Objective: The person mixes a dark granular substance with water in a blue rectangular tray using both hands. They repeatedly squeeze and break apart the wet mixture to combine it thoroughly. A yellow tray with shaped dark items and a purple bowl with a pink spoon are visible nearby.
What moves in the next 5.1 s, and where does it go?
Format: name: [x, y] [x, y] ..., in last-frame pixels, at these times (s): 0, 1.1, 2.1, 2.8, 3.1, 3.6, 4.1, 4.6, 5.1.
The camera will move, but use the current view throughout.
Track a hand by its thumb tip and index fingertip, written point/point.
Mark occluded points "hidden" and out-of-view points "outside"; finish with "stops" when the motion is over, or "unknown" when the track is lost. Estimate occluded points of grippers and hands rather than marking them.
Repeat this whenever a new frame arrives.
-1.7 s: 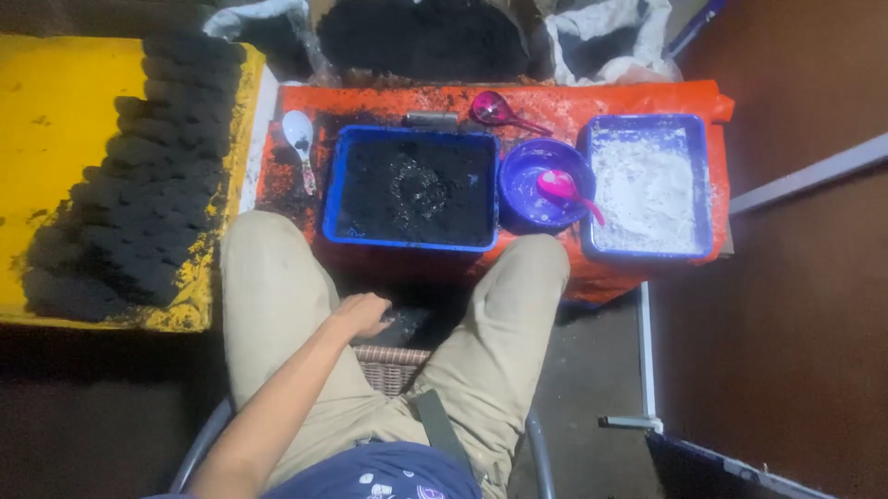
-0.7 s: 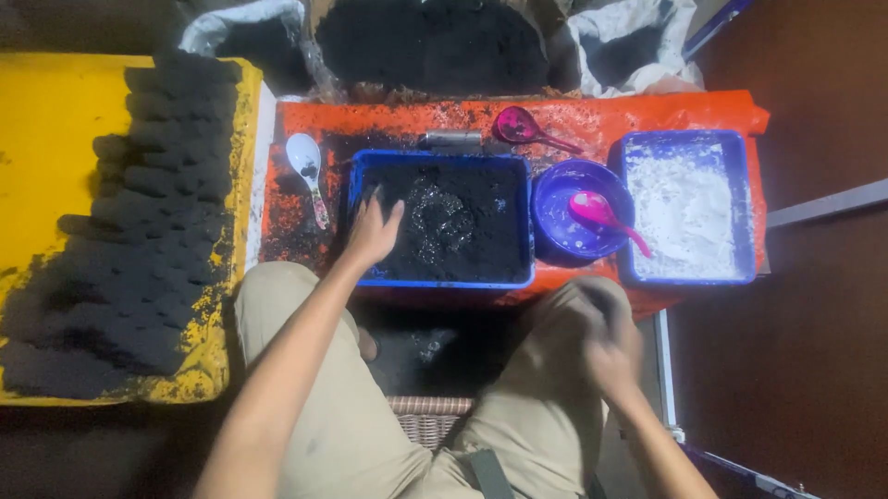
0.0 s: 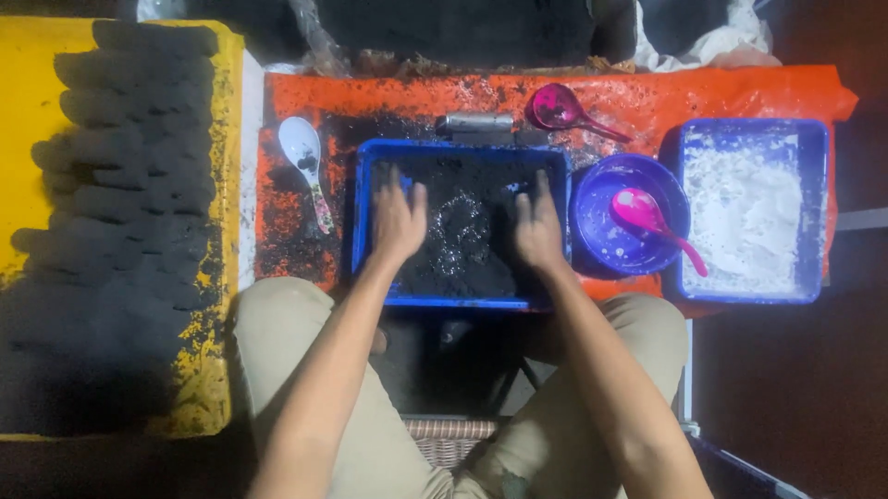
left hand: [420, 181]/[398, 171] [462, 253]/[430, 223] [458, 238]/[424, 209] [439, 178]/[427, 158] [446, 185]/[446, 176] [467, 249]/[457, 200] [460, 234]/[451, 184] [470, 230]/[463, 177] [459, 231]/[452, 216]
right hand: [524, 196]/[539, 176] [490, 273]/[520, 237] [469, 244]/[504, 209] [481, 189]/[484, 163] [464, 200]/[466, 193] [457, 273]/[458, 195] [464, 299]/[471, 201] [449, 284]/[460, 199] [461, 263]/[464, 219]

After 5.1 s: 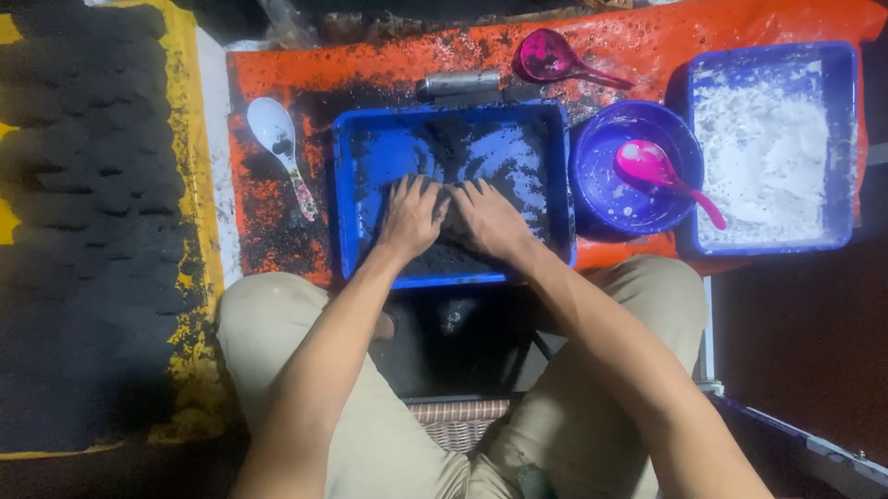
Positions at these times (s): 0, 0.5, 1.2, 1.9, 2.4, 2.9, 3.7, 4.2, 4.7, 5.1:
dark granular mixture: [447, 215] [452, 210] [453, 202] [453, 201] [456, 198] [456, 199] [448, 214] [454, 216] [451, 211] [460, 206]
left hand: [446, 205]/[438, 189] [443, 193]/[436, 169] [437, 184]/[425, 171] [435, 184]/[433, 169] [441, 191]/[444, 167] [441, 188]/[436, 174] [437, 236]/[436, 192] [445, 269]/[408, 187] [436, 224]/[442, 192] [438, 209]/[432, 187]
right hand: [454, 239]/[453, 192] [476, 221]/[468, 176] [481, 190]/[483, 169] [492, 189]/[488, 171] [474, 195]/[473, 150] [486, 184]/[478, 166] [466, 228]/[452, 191] [493, 281]/[495, 181] [464, 229]/[455, 187] [489, 213]/[485, 163]

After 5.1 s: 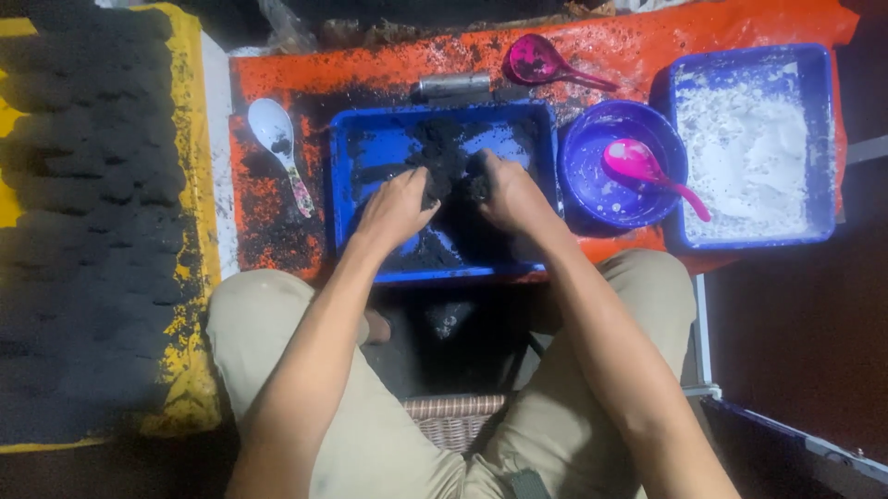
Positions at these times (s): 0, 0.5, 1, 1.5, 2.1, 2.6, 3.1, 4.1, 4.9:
dark granular mixture: [452, 198] [448, 189] [450, 182] [453, 180] [454, 181] [441, 178] [424, 189] [444, 192] [457, 165]
left hand: [431, 200]/[426, 180] [419, 183]/[424, 159] [418, 174]/[420, 138] [429, 170]/[423, 145] [431, 157]/[425, 162] [427, 164]/[424, 164] [408, 179]/[407, 180] [433, 203]/[439, 163] [434, 150]/[439, 130]
right hand: [480, 205]/[476, 157] [477, 191]/[469, 157] [482, 176]/[476, 144] [481, 195]/[486, 127] [493, 175]/[489, 137] [452, 202]/[448, 141] [445, 204]/[436, 173] [455, 217]/[441, 173] [478, 160]/[474, 126]

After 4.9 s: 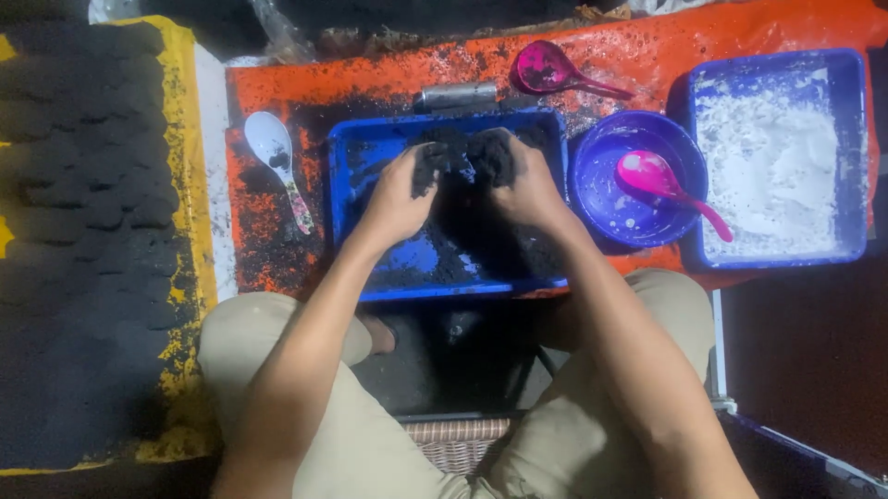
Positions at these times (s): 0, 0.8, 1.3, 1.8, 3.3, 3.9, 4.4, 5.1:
dark granular mixture: [461, 191] [462, 195] [458, 188] [459, 193] [463, 224] [461, 237] [461, 232] [435, 228]
left hand: [436, 176]/[441, 154] [443, 172]/[423, 196] [433, 186]/[431, 168] [422, 178]/[415, 150] [437, 238]/[448, 200] [455, 277]/[465, 211] [458, 235]/[451, 210] [443, 235]/[423, 183]
right hand: [483, 187]/[479, 150] [486, 177]/[484, 165] [490, 180]/[481, 137] [490, 166]/[496, 152] [476, 223]/[478, 170] [469, 248]/[473, 219] [470, 290]/[488, 194] [430, 256]/[424, 192]

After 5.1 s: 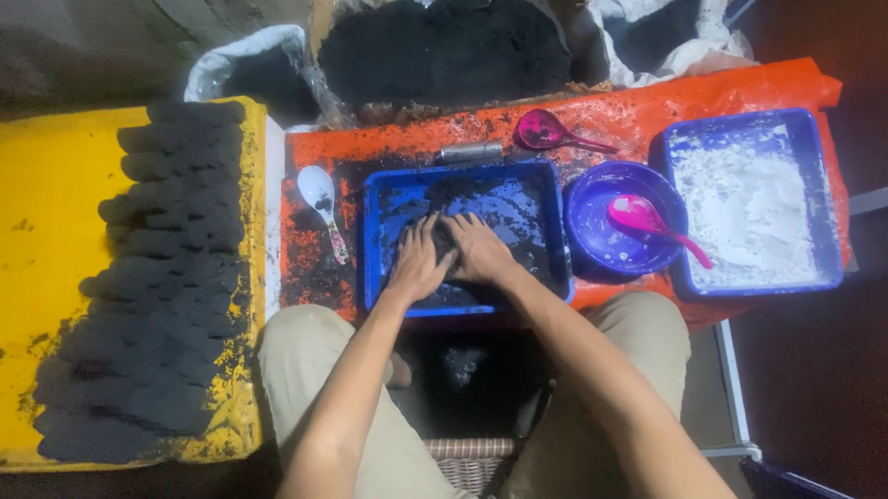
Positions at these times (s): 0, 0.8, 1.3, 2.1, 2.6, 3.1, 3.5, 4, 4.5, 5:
dark granular mixture: [450, 249] [480, 245] [473, 241] [467, 234] [467, 233] [466, 231] [464, 231] [464, 229] [457, 236] [466, 256]
left hand: [456, 254]/[440, 212] [458, 232]/[448, 250] [445, 225]/[448, 198] [442, 229]/[447, 195] [444, 215]/[440, 202] [442, 207]/[445, 204] [439, 208]/[435, 195] [444, 226]/[442, 205] [449, 283]/[439, 196] [448, 287]/[441, 221]
right hand: [445, 273]/[440, 221] [521, 239]/[513, 202] [502, 212]/[497, 205] [487, 221]/[478, 193] [494, 210]/[490, 197] [500, 213]/[500, 211] [489, 213]/[488, 184] [490, 223]/[485, 203] [466, 279]/[469, 206] [510, 306]/[506, 223]

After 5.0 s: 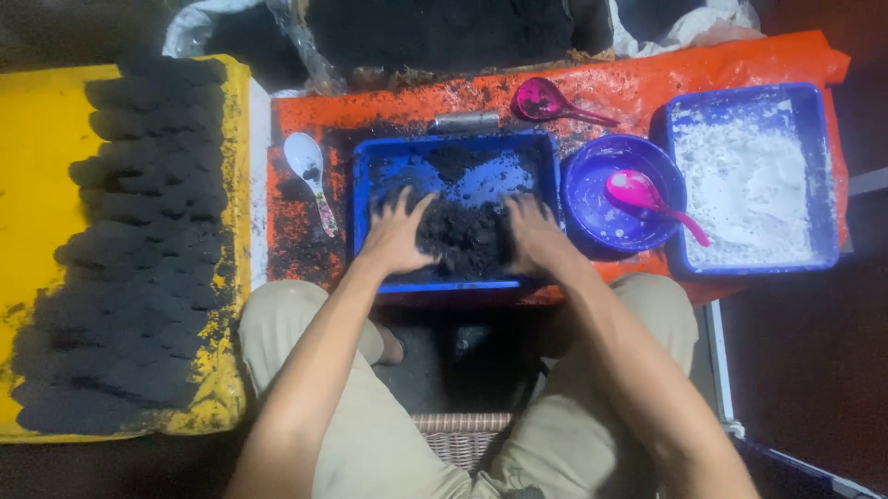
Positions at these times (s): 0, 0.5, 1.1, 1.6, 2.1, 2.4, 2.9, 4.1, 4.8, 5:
dark granular mixture: [459, 230] [450, 230] [456, 225] [455, 207] [455, 205] [457, 203] [461, 204] [459, 206] [446, 215] [447, 220]
left hand: [441, 262]/[434, 193] [444, 264]/[432, 194] [435, 224]/[435, 201] [426, 194]/[431, 161] [425, 176]/[418, 186] [413, 201]/[423, 164] [425, 186]/[419, 148] [446, 186]/[441, 172] [437, 246]/[428, 187] [441, 266]/[441, 192]
right hand: [503, 282]/[502, 196] [476, 279]/[470, 189] [477, 228]/[468, 201] [501, 204]/[498, 171] [485, 181]/[488, 174] [494, 185]/[492, 170] [498, 175]/[496, 136] [482, 223]/[478, 168] [461, 271]/[439, 214] [462, 264]/[443, 216]

